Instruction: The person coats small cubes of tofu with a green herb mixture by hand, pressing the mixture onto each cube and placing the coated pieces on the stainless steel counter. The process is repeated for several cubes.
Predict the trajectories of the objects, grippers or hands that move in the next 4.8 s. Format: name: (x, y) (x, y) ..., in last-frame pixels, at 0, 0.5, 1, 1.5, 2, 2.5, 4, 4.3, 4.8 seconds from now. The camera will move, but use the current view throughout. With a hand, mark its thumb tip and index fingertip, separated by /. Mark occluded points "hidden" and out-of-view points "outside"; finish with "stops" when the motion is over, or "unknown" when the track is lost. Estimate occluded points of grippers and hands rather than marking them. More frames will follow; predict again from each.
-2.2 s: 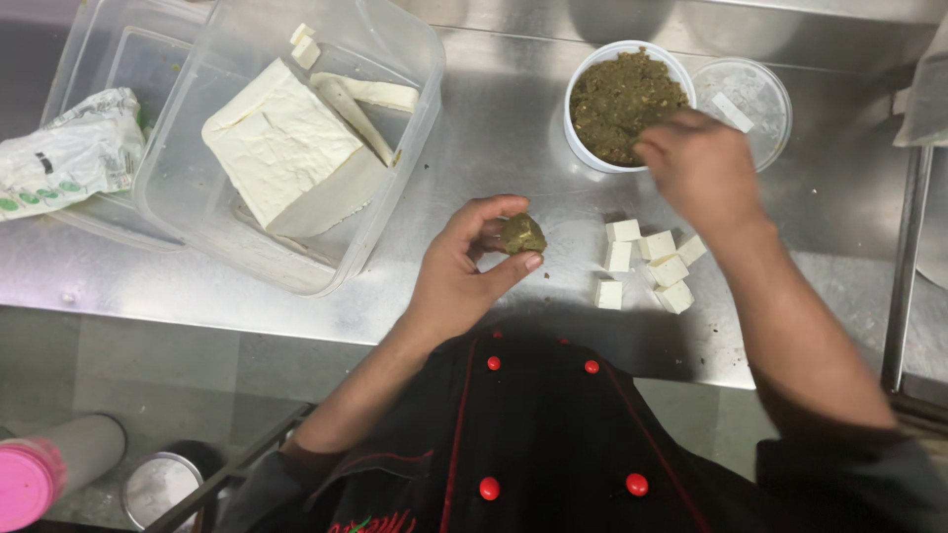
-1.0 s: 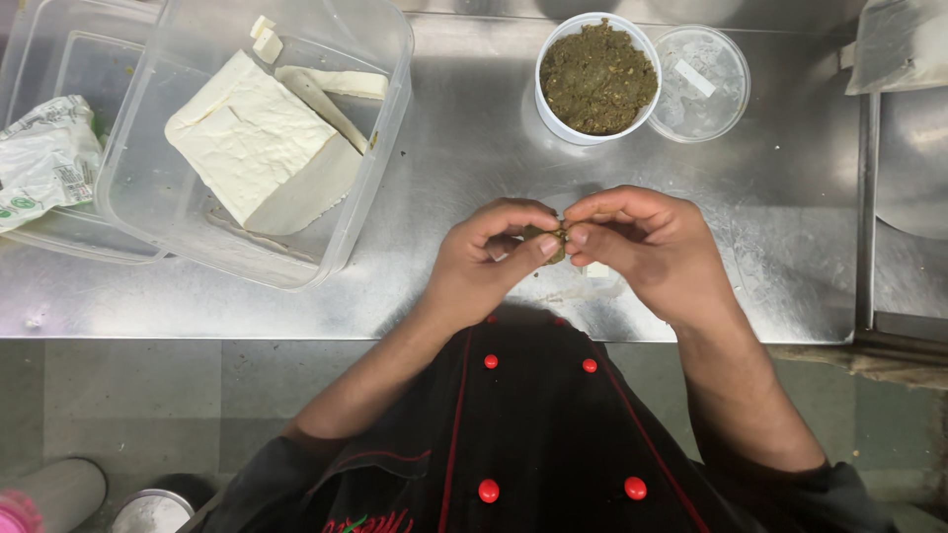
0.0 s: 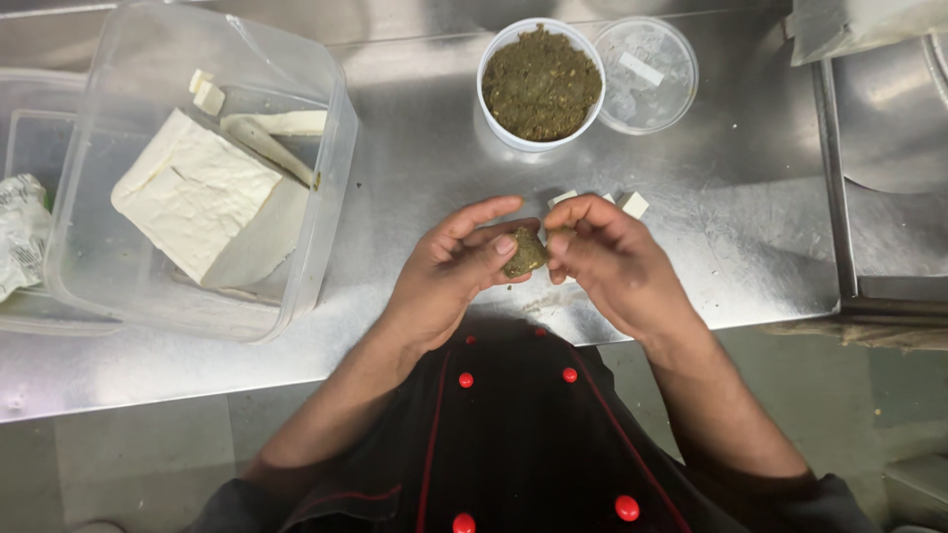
green herb-coated tofu ball: (521, 252) (539, 247) (545, 235) (448, 229) (535, 218) (550, 236) (560, 228) (564, 213) (577, 217)
left hand: (502, 244)/(518, 216) (503, 230)/(530, 206) (245, 175)/(249, 122) (396, 234)/(404, 203) (479, 179)/(496, 157) (548, 233)/(559, 171) (536, 208)/(560, 204) (545, 216)/(558, 183) (558, 232)/(566, 198)
right hand: (556, 247)/(547, 223) (542, 277)/(538, 220) (534, 269)/(547, 212) (467, 270)/(482, 215) (557, 230)/(528, 227) (570, 239)/(547, 229) (604, 253)/(597, 216) (610, 245)/(603, 215) (593, 241)/(598, 218)

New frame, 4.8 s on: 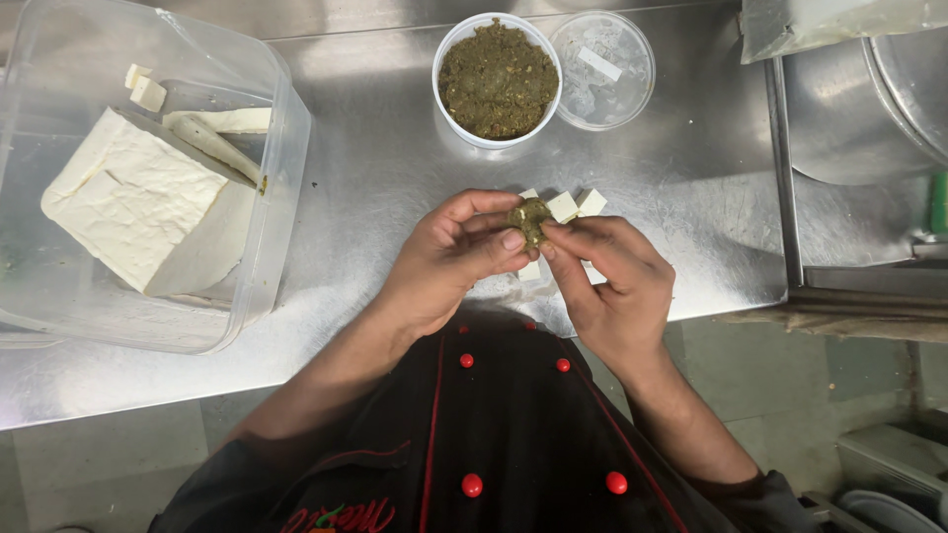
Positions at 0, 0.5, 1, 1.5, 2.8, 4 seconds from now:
green herb-coated tofu ball: (530, 221) (528, 220) (534, 229) (538, 236) (543, 242) (538, 257)
left hand: (512, 236)/(521, 200) (518, 240)/(523, 203) (524, 244)/(536, 214) (533, 255)/(542, 220) (535, 259)/(547, 222) (517, 255)/(535, 232)
right hand: (546, 245)/(550, 223) (545, 250)/(544, 228) (545, 260)/(556, 226) (560, 266)/(563, 247) (572, 265)/(571, 257) (553, 261)/(532, 219)

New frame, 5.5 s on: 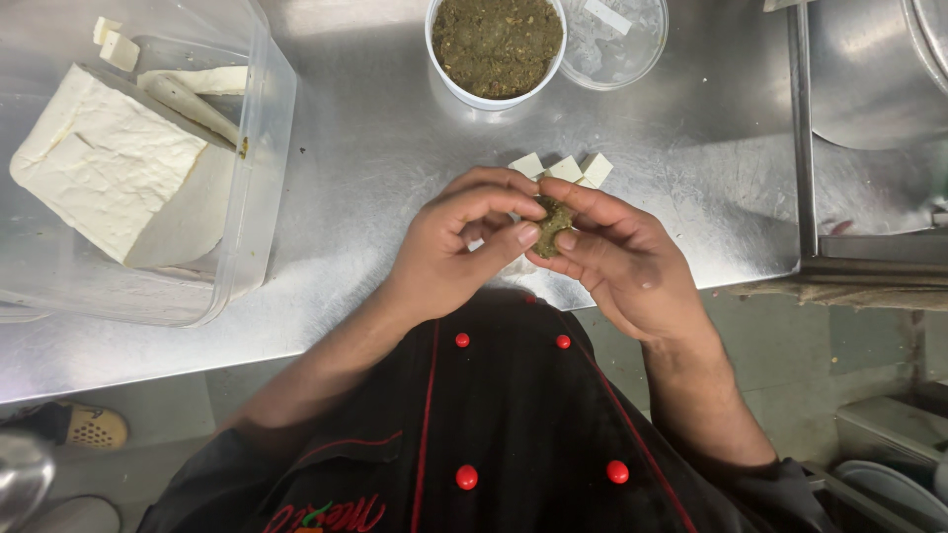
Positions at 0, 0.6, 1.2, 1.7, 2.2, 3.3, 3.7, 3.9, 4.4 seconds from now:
green herb-coated tofu ball: (551, 227) (547, 223) (545, 216) (537, 221) (528, 212) (516, 212) (520, 234) (536, 223) (547, 243)
left hand: (529, 235)/(539, 213) (527, 241)/(542, 209) (502, 230)/(519, 181) (508, 228)/(517, 191) (503, 230)/(498, 180) (498, 219)/(501, 168) (464, 203)/(469, 169) (499, 228)/(506, 190) (534, 256)/(551, 230)
right hand: (566, 236)/(545, 186) (573, 243)/(550, 186) (560, 244)/(553, 179) (538, 245)/(524, 199) (527, 244)/(521, 195) (562, 218)/(526, 175) (536, 224)/(504, 211) (560, 205)/(527, 198) (552, 262)/(521, 221)

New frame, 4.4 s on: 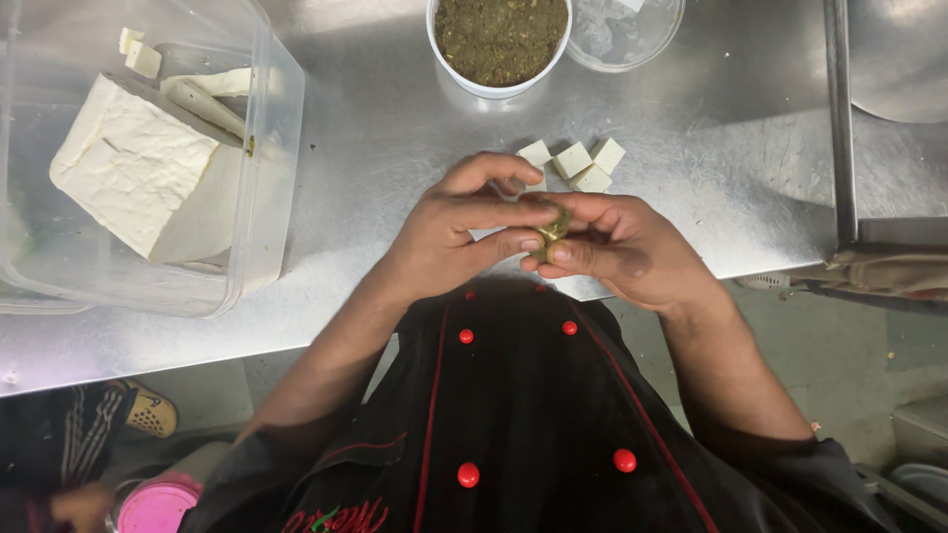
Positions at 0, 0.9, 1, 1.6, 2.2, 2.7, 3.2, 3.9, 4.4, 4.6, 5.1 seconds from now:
green herb-coated tofu ball: (550, 230) (549, 229) (554, 237) (614, 171) (576, 180) (560, 172) (626, 180) (679, 151) stops
small tofu cube: (607, 200) (607, 200) (607, 200) (607, 200) (607, 200) (607, 200) (607, 200) (607, 200) (588, 190) (596, 204) (415, 163)
left hand: (535, 243)/(549, 215) (547, 239)/(561, 221) (544, 237)/(562, 189) (535, 199)/(534, 174) (565, 200)/(571, 182) (531, 186)/(538, 141) (506, 181)/(505, 134) (529, 353)/(555, 296) (662, 405)/(701, 344) (649, 325)/(669, 255) (438, 181)/(438, 159)
right hand: (555, 248)/(524, 209) (568, 236)/(531, 214) (568, 226)/(534, 208) (652, 152)/(597, 163) (594, 174)/(569, 182) (605, 177)/(562, 174) (620, 198)/(650, 152) (710, 187)/(743, 146) (587, 208)/(605, 176) (596, 220)/(624, 197) (499, 142)/(501, 86)

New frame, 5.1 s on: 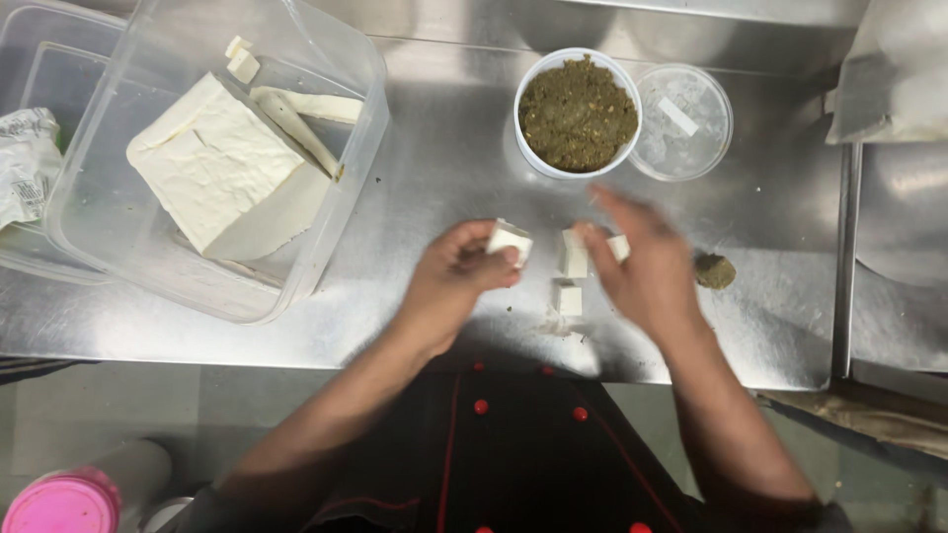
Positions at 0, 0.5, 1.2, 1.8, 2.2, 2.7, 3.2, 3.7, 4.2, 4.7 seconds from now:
small tofu cube: (510, 243) (485, 218) (478, 226) (537, 226) (559, 243) (587, 250) (592, 245) (597, 255) (589, 255) (606, 270)
white tub of green herb mixture: (578, 114) (582, 135) (548, 184) stops
left hand: (512, 256)/(513, 234) (489, 228)/(486, 207) (486, 234)/(483, 208) (537, 231)/(539, 200) (571, 249)/(574, 217) (579, 234)/(598, 212) (602, 273)/(600, 204) (583, 239)/(595, 203) (610, 258)/(606, 226) (606, 273)/(617, 236)
right hand: (579, 236)/(596, 189) (563, 168)/(602, 139) (569, 181)/(572, 168) (582, 238)/(585, 211) (580, 251)/(579, 229) (616, 249)/(611, 221) (622, 258)/(614, 226) (649, 258)/(639, 230) (621, 279)/(612, 245) (622, 276)/(619, 247)

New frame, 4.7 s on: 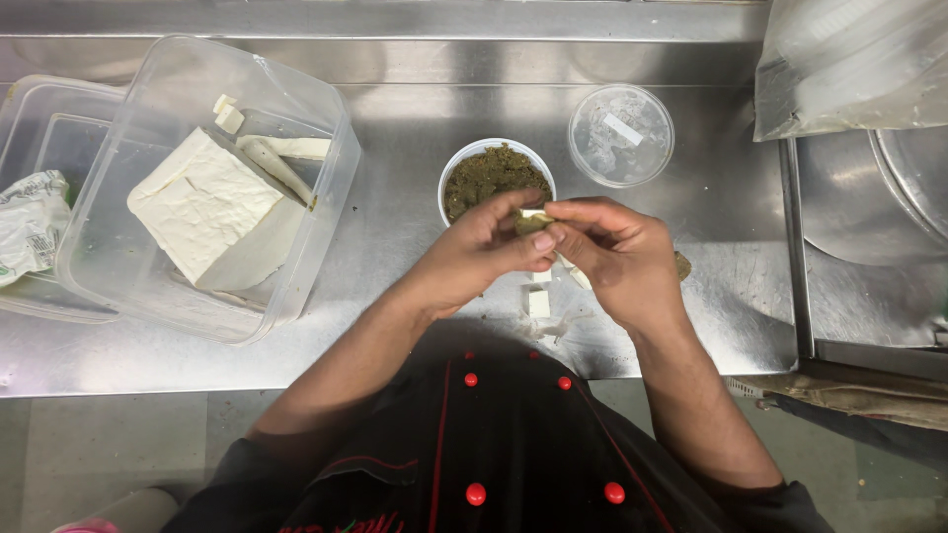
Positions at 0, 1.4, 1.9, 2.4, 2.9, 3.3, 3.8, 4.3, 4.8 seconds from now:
small tofu cube: (533, 221) (505, 213) (444, 211) (451, 202) (483, 208) (490, 209) (492, 221) (438, 214) (440, 207)
left hand: (536, 227)/(548, 205) (499, 206)/(509, 195) (433, 206)/(445, 187) (460, 211)/(448, 179) (495, 223)/(486, 189) (507, 226)/(498, 193) (505, 238)/(501, 203) (438, 219)/(452, 186) (430, 215)/(448, 184)
right hand: (553, 232)/(547, 209) (558, 214)/(555, 196) (505, 206)/(499, 200) (509, 200)/(498, 177) (501, 216)/(494, 198) (511, 219)/(504, 194) (506, 229)/(505, 218) (461, 211)/(458, 189) (461, 225)/(458, 205)

